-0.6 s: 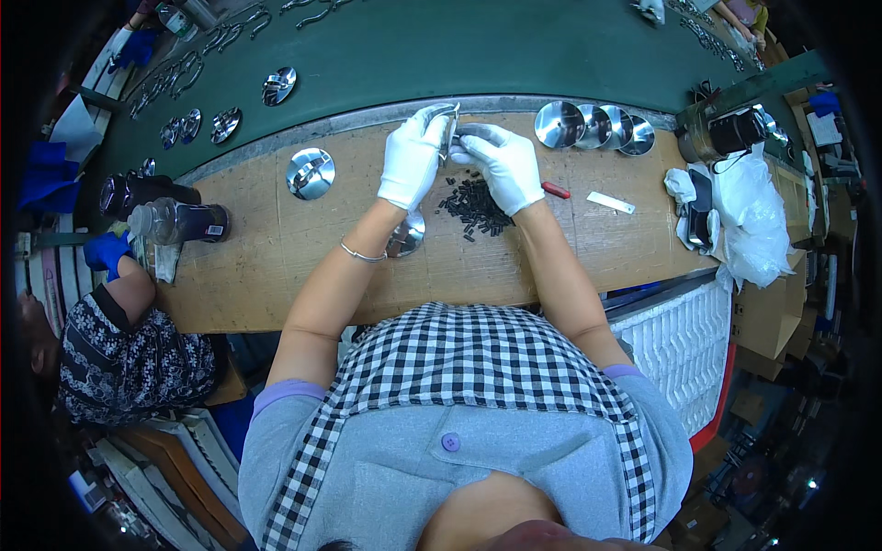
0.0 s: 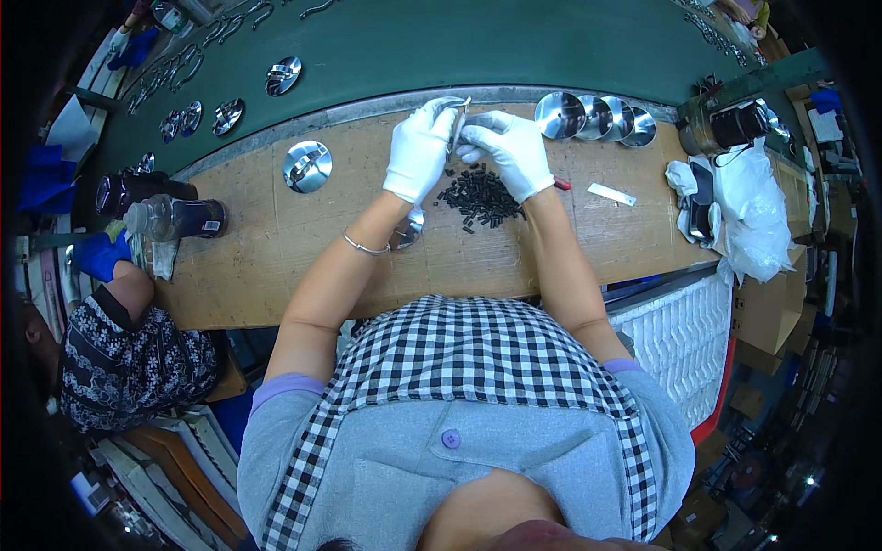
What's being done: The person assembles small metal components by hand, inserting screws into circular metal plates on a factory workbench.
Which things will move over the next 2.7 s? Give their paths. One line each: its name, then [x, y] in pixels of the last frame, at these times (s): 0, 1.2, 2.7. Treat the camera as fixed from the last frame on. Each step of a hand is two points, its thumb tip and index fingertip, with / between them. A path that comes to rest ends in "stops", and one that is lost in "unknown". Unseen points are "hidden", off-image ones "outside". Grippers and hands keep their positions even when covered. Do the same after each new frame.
round shiny metal plate: [458, 128] [561, 115] [561, 115]
round shiny metal plate: [405, 227] [447, 136] [420, 145]
left hand: [452, 111]/[457, 103] [452, 139]/[438, 106] [414, 126]/[419, 120]
right hand: [474, 126]/[467, 121] [518, 131]/[515, 111] [482, 162]/[483, 157]

